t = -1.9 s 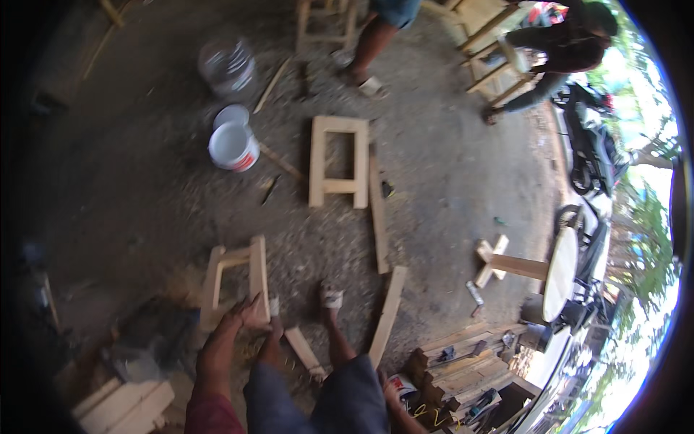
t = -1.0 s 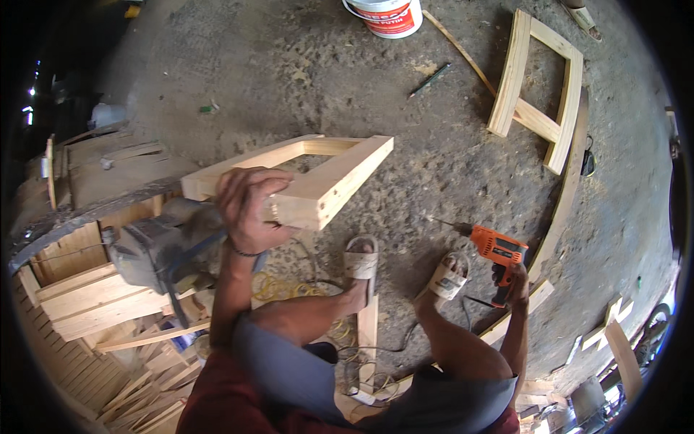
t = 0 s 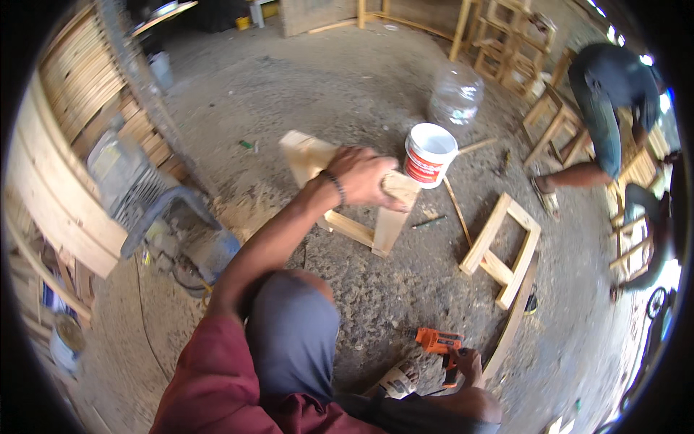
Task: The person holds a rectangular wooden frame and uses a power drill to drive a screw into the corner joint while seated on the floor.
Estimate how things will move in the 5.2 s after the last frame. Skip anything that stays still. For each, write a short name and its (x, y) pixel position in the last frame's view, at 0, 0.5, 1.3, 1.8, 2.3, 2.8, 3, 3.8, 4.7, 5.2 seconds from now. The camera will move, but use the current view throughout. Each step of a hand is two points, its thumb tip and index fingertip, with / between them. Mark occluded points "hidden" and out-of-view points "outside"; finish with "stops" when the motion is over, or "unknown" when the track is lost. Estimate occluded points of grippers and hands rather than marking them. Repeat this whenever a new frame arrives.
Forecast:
rectangular wooden frame: (352, 195) (381, 196) (401, 198) (392, 182) (442, 191) (436, 188) stops
left hand: (398, 212)/(381, 178) (471, 193)/(458, 168) (494, 196)/(487, 180) (450, 176)/(444, 151) (468, 184)/(470, 158) (473, 177)/(473, 157) (473, 179)/(473, 163) (476, 180)/(468, 158) (478, 180)/(472, 155) (470, 175)/(469, 155)
right hand: (449, 350)/(458, 354) (495, 229)/(494, 213) (495, 234)/(497, 233) (494, 249)/(494, 250) (490, 246)/(491, 252) (490, 250)/(491, 258) (488, 248)/(489, 258) stops

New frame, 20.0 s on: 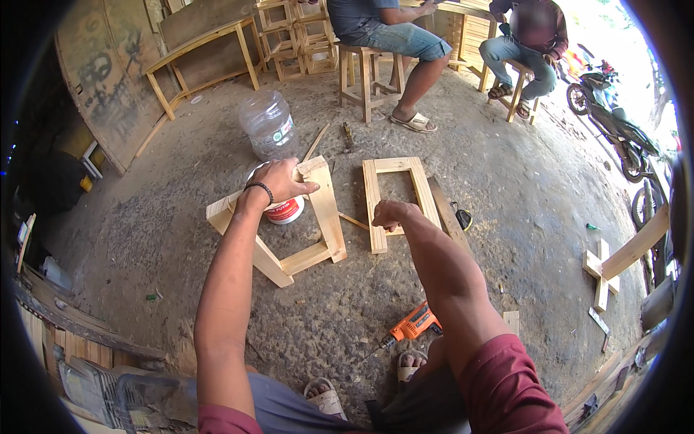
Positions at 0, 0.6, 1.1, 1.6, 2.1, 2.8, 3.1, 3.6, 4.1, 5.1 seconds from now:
left hand: (315, 190)/(291, 165) (316, 189)/(293, 164) (313, 190)/(293, 169) (317, 189)/(294, 169) (320, 187)/(302, 170) (317, 176)/(299, 157) stops
right hand: (376, 222)/(384, 227) (376, 221)/(383, 225) (376, 223)/(381, 226) (380, 222)/(386, 224) (454, 221)/(454, 206) (441, 329)/(448, 315) (435, 326)/(445, 316) (429, 329)/(434, 334) (427, 327)/(432, 333) (431, 328)/(438, 337)

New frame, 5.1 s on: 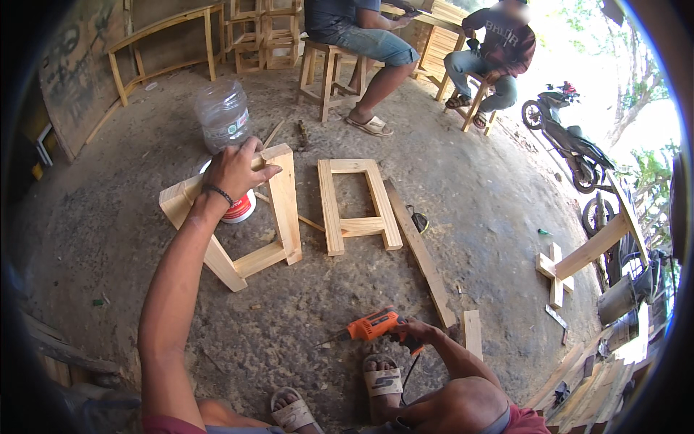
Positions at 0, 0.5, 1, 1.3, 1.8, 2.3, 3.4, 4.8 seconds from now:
orange power drill: (375, 324) (373, 325) (370, 325) (371, 326) (412, 295) (446, 292) (459, 235) (451, 235)
left hand: (276, 169)/(256, 149) (273, 169)/(254, 151) (274, 169)/(255, 149) (272, 169)/(254, 148) (275, 174)/(258, 157) (273, 178)/(252, 168) (286, 178)/(257, 175) (282, 177)/(258, 170)
right hand: (390, 330)/(398, 339) (391, 325)/(385, 331) (392, 327)/(382, 331) (391, 329)/(380, 331) (427, 314)/(405, 305) (433, 318)/(400, 298) (434, 297)/(398, 262) (428, 296)/(392, 257)

